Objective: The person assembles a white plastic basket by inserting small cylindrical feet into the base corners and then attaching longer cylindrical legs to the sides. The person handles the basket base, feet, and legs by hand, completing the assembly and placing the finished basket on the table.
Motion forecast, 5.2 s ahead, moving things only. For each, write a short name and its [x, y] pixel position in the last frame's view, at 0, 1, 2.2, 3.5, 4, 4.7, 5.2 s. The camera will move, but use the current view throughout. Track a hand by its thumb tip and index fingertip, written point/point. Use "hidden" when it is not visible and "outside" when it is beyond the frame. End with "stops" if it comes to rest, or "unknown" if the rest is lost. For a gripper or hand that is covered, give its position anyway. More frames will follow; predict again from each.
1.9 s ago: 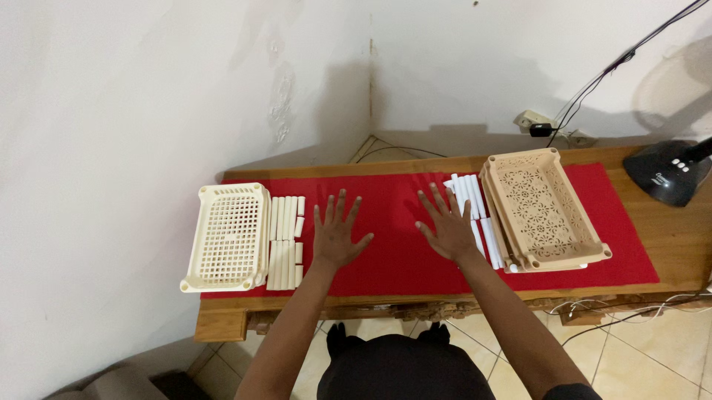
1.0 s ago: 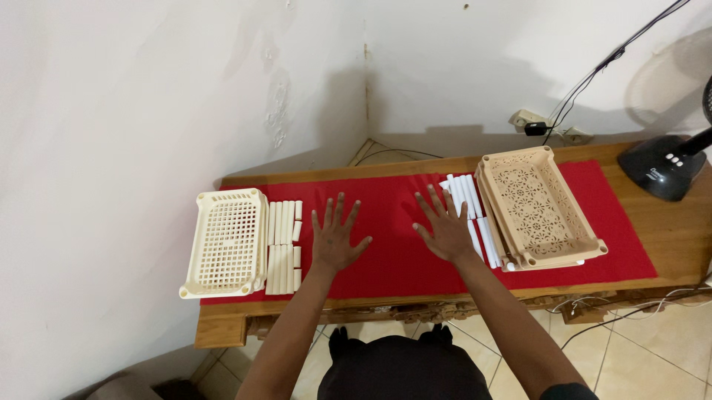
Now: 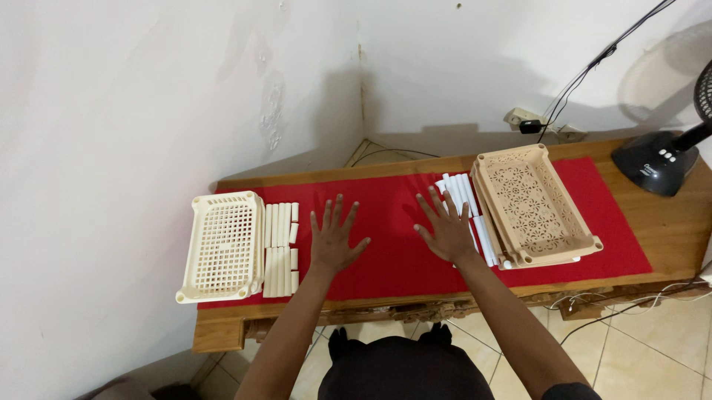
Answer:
cream plastic lattice basket: [224, 246] [224, 246] [224, 246] [240, 248] [241, 247] [237, 233] [300, 169]
left hand: [369, 240]/[355, 203] [364, 241]/[346, 205] [192, 289]/[178, 280] [200, 299]/[204, 298] [202, 295]/[203, 296] [196, 283]/[197, 284] [251, 216]/[249, 215]
right hand: [415, 226]/[420, 195] [409, 224]/[413, 193] [265, 257]/[259, 241] [229, 308]/[224, 300] [231, 302]/[229, 290] [259, 240]/[264, 231] [331, 184]/[330, 176]

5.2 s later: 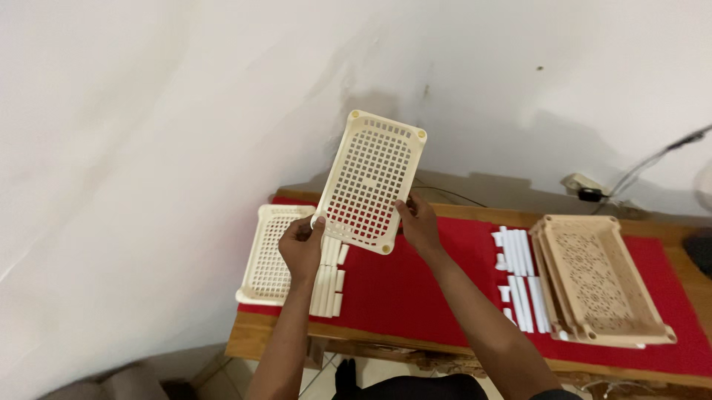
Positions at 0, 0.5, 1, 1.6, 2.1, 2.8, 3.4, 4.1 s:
cream plastic lattice basket: [369, 181] [476, 194] [477, 233] [463, 204] [462, 213] [455, 216] [460, 217] [434, 255]
left hand: [320, 219]/[317, 217] [420, 212]/[416, 201] [423, 217]/[427, 204] [425, 223]/[421, 214] [467, 245]/[463, 206] [415, 217]/[409, 208] [404, 220]/[411, 215] [408, 268]/[399, 236]
right hand: [399, 203]/[397, 194] [512, 217]/[503, 209] [509, 232]/[510, 217] [502, 221]/[503, 209] [485, 228]/[482, 213] [500, 239]/[487, 246] [528, 221]/[503, 230] [466, 263]/[465, 254]

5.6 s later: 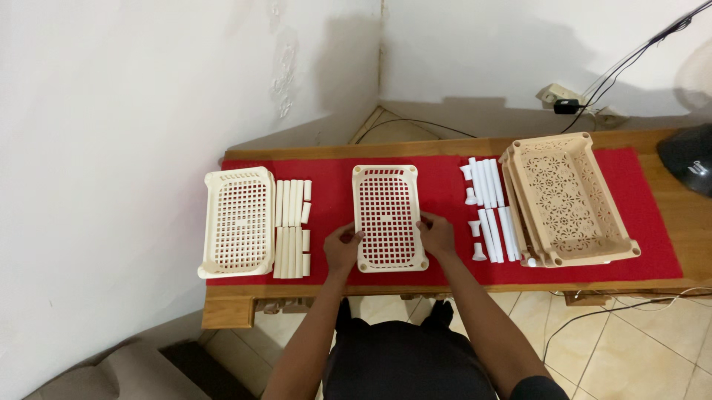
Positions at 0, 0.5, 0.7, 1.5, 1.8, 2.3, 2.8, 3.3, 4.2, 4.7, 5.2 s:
cream plastic lattice basket: [388, 219] [406, 218] [395, 214] [388, 212] [392, 215] [391, 218] [383, 219] [384, 213] [389, 216] stops
left hand: [362, 231]/[355, 221] [410, 241]/[398, 231] [373, 226]/[367, 217] [363, 238]/[353, 218] [387, 213]/[391, 214] [366, 219]/[363, 210] [366, 236]/[348, 218] [371, 242]/[350, 218] [304, 274]/[294, 267] [302, 279]/[299, 273] [313, 268]/[303, 262]
right hand: [417, 221]/[418, 210] [417, 223]/[416, 214] [420, 223]/[422, 213] [415, 225]/[416, 203] [388, 237]/[388, 213] [416, 233]/[429, 208] [407, 243]/[419, 220] [438, 232]/[444, 215] [316, 254]/[313, 246] [300, 265]/[308, 256] [312, 251]/[320, 249]

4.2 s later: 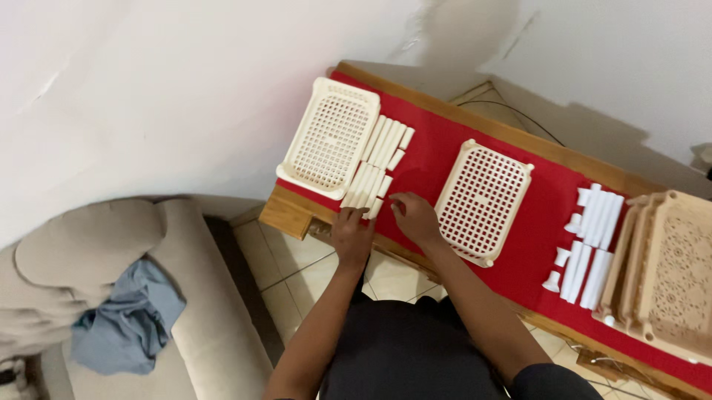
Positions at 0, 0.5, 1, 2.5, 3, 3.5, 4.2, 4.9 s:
short cream cylindrical foot: [375, 208] [371, 211] [388, 209] [448, 221] [440, 223] [433, 236] stops
left hand: [372, 219]/[366, 209] [368, 223]/[368, 216] [388, 219]/[382, 209] [440, 216]/[442, 230] [442, 227]/[435, 239] [435, 243]/[427, 232] [429, 245]/[424, 235] [427, 245]/[422, 240]
right hand: [392, 205]/[391, 197] [370, 208]/[379, 203] [390, 202]/[396, 202] [463, 219]/[455, 214] [450, 213]/[442, 225] [435, 230]/[430, 225] [434, 234]/[430, 233] [431, 236]/[429, 236]

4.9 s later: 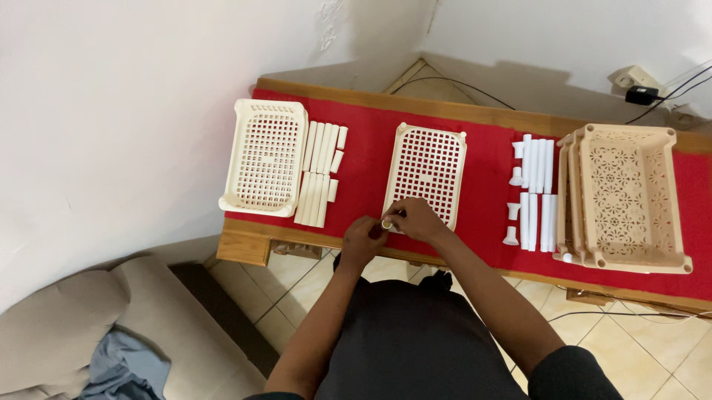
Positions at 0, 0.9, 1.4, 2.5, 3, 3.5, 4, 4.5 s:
cream plastic lattice basket: [426, 178] [433, 172] [431, 168] [415, 162] [413, 160] [411, 156] [410, 162] [410, 164]
short cream cylindrical foot: [387, 223] [420, 221] [396, 211] [371, 201] stops
short cream cylindrical foot: [333, 190] [333, 190] [333, 190] [339, 188] [352, 185] [409, 206] [441, 212] [439, 221]
left hand: [386, 228]/[380, 225] [409, 221]/[401, 205] [391, 215]/[383, 198] [344, 191]/[339, 175] [353, 184]/[350, 172] [412, 206]/[411, 183] [416, 220]/[423, 199] [411, 213]/[422, 198]
right hand: [388, 219]/[387, 219] [427, 228]/[428, 210] [411, 230]/[412, 197] [424, 216]/[442, 185] [428, 217]/[443, 184] [415, 216]/[416, 191] [441, 214]/[440, 204] [438, 225]/[438, 217]

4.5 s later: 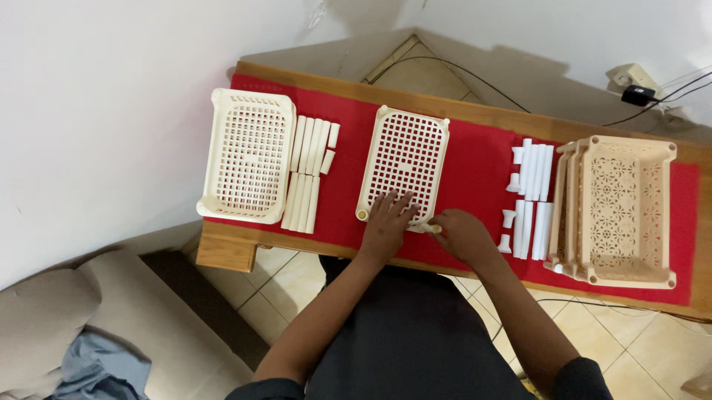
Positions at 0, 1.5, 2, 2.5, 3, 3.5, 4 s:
cream plastic lattice basket: [405, 168] [406, 168] [404, 168] [404, 167] [399, 167] [409, 181] [429, 266]
short cream cylindrical foot: [362, 214] [362, 214] [362, 215] [362, 215] [358, 214] [408, 257] [511, 333]
short cream cylindrical foot: [432, 228] [432, 228] [430, 229] [433, 228] [431, 228] [490, 222] [529, 242]
left hand: [404, 220]/[416, 205] [404, 224]/[417, 214] [377, 214]/[377, 200] [370, 214]/[362, 207] [358, 182]/[353, 179] [367, 180]/[347, 164] [407, 245]/[403, 217]
right hand: [431, 234]/[432, 225] [421, 237]/[432, 219] [423, 232]/[427, 225] [423, 231]/[424, 225] [426, 200]/[435, 191] [454, 193]/[445, 177] [469, 235]/[446, 217]

